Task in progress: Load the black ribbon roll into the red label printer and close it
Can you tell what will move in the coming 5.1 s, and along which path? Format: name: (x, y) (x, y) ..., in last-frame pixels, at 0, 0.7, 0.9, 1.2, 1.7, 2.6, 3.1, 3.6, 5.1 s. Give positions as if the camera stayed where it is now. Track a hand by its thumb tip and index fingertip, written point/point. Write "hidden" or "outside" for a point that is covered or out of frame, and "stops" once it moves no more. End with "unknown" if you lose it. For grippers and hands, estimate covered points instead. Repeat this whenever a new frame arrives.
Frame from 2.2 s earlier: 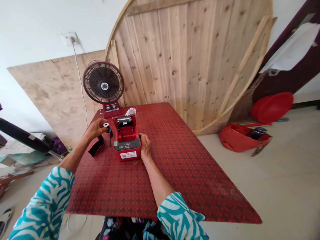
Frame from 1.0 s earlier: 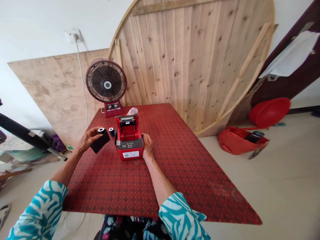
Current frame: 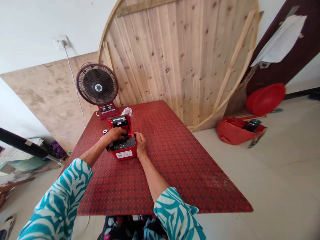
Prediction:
black ribbon roll: (122, 136) (122, 138) (122, 140) (120, 139) (116, 141) hidden hidden hidden (121, 137)
left hand: (123, 139)/(127, 137) (123, 140)/(125, 140) (124, 149)/(127, 148) (124, 153)/(127, 149) (123, 154)/(127, 150) (114, 138)/(111, 131) (113, 145)/(113, 133) (113, 145)/(114, 133) (125, 135)/(124, 134)
right hand: (138, 135)/(133, 134) (138, 135)/(133, 134) (138, 135)/(133, 134) (137, 133)/(133, 132) (133, 118)/(129, 124) (132, 131)/(131, 127) (136, 134)/(134, 131) unknown

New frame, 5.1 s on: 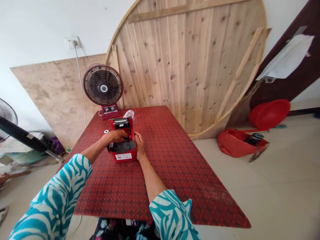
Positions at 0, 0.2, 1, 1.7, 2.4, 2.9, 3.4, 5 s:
black ribbon roll: (106, 133) (106, 133) (106, 133) (106, 132) (122, 135) (123, 137) (124, 140) hidden
black ribbon roll: (123, 139) (118, 139) (98, 141) stops

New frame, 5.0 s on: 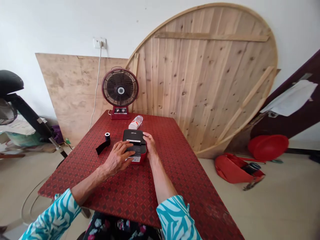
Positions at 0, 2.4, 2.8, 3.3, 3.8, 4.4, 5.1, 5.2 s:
black ribbon roll: hidden (135, 140) (135, 140) (137, 141) (133, 139) (135, 139) (118, 127) (119, 125)

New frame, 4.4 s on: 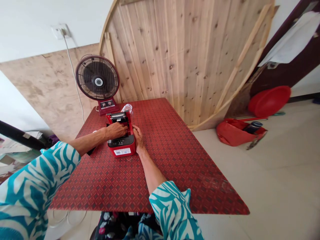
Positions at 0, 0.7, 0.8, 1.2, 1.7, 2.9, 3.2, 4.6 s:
black ribbon roll: (122, 133) (102, 124) (103, 122) (105, 129) stops
black ribbon roll: (95, 133) (95, 133) (95, 133) (95, 133) (94, 136) (121, 133) (121, 135) (110, 139)
left hand: (124, 132)/(123, 134) (99, 126)/(98, 123) (102, 125)/(101, 122) (106, 131)/(104, 128) (97, 139)/(97, 131) (121, 135)/(124, 132) (119, 137)/(120, 134) (118, 153)/(120, 148)

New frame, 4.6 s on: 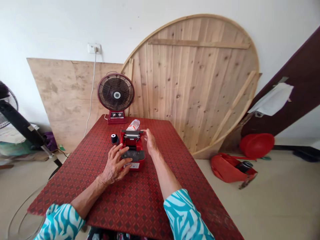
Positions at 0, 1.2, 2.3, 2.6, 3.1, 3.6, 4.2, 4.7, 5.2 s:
left hand: (129, 164)/(132, 160) (125, 146)/(122, 138) (121, 150)/(120, 143) (120, 150)/(119, 142) (121, 151)/(121, 143) (122, 150)/(121, 143) (121, 151)/(121, 143) (131, 146)/(134, 144) unknown

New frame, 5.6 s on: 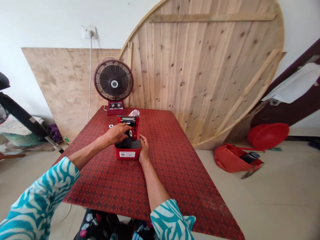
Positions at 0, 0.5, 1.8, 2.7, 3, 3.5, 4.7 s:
black ribbon roll: (111, 127) (111, 127) (111, 128) (114, 138) (115, 138) (123, 137) (125, 145)
black ribbon roll: (127, 133) (103, 131) stops
left hand: (127, 137)/(131, 131) (106, 133)/(103, 128) (109, 130)/(110, 126) (115, 131)/(122, 129) (115, 133)/(124, 128) (124, 137)/(120, 131) (124, 146)/(122, 138)
right hand: (141, 139)/(139, 135) (140, 139)/(140, 136) (140, 138)/(139, 135) (141, 140)/(138, 135) (134, 147)/(130, 141) (125, 149)/(128, 137) (128, 145)/(130, 138)

